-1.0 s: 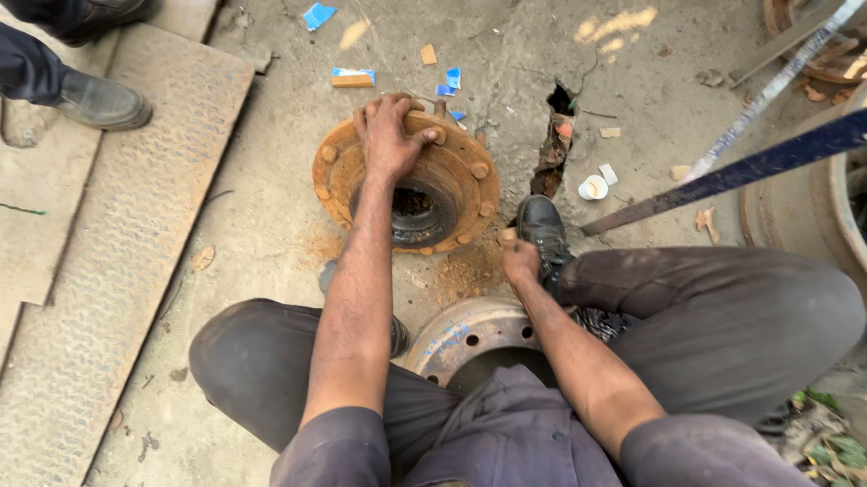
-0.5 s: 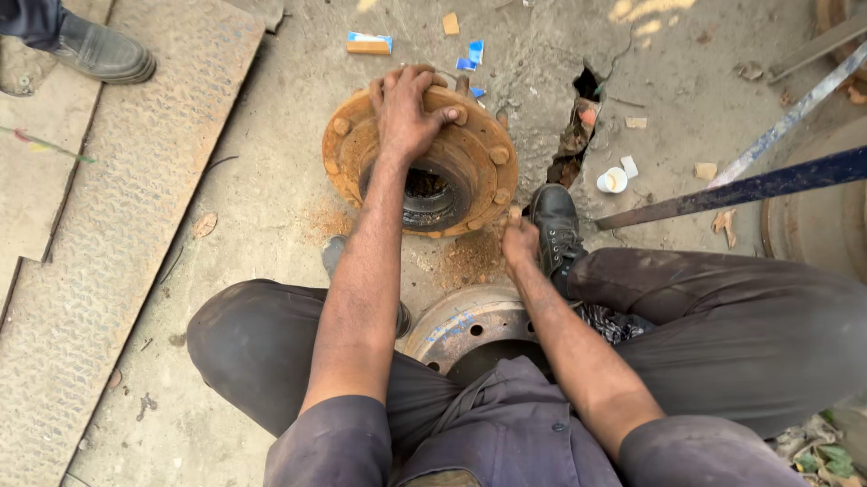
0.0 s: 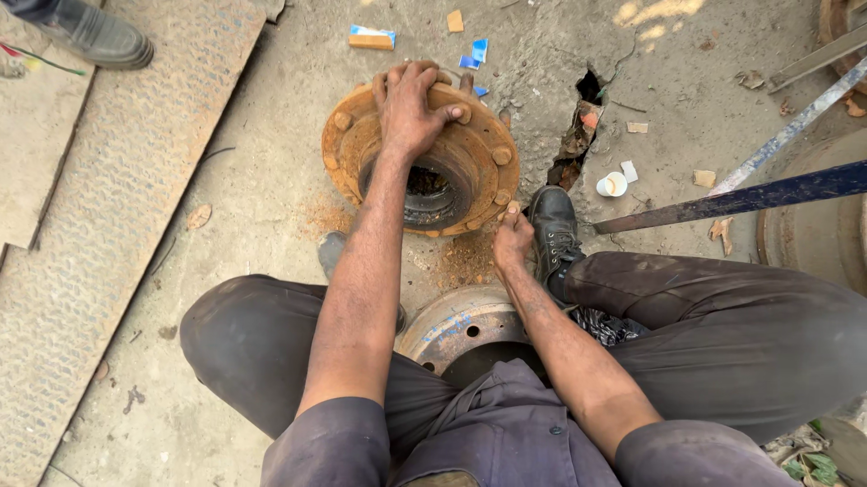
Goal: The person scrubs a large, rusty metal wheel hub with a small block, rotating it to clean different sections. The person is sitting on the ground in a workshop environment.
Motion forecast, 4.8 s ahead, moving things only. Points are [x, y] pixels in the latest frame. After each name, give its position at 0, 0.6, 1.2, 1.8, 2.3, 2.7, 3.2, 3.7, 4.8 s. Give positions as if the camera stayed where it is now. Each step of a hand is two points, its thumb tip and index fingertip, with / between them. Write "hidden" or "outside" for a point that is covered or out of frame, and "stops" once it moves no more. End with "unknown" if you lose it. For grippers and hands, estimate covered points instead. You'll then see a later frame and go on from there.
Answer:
small tan scrubbing block: [513, 210] [488, 224] [494, 211] [494, 207] [485, 219] [480, 220] [486, 220] [505, 208] [487, 222]
right hand: [511, 210]/[500, 218] [487, 222]/[482, 226] [492, 211]/[482, 222] [490, 211]/[487, 210] [484, 219]/[479, 218] [480, 225]/[473, 224] [487, 224]/[479, 226] [500, 217]/[496, 215] [488, 218]/[478, 224]

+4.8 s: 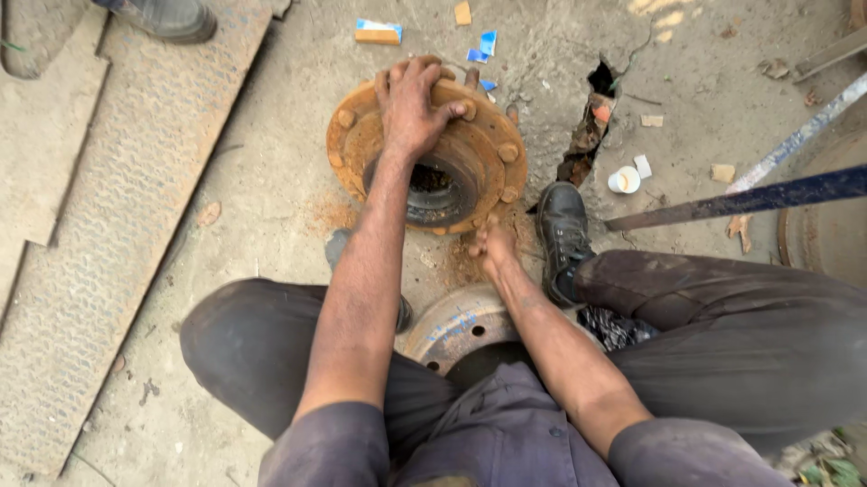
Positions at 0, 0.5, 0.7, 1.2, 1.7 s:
small tan scrubbing block: [492, 221] [502, 207] [506, 196] [509, 223] [506, 154]
right hand: [492, 216]/[482, 222] [501, 210]/[493, 216] [505, 199]/[493, 208] [507, 221]/[513, 222] [511, 159]/[515, 163]

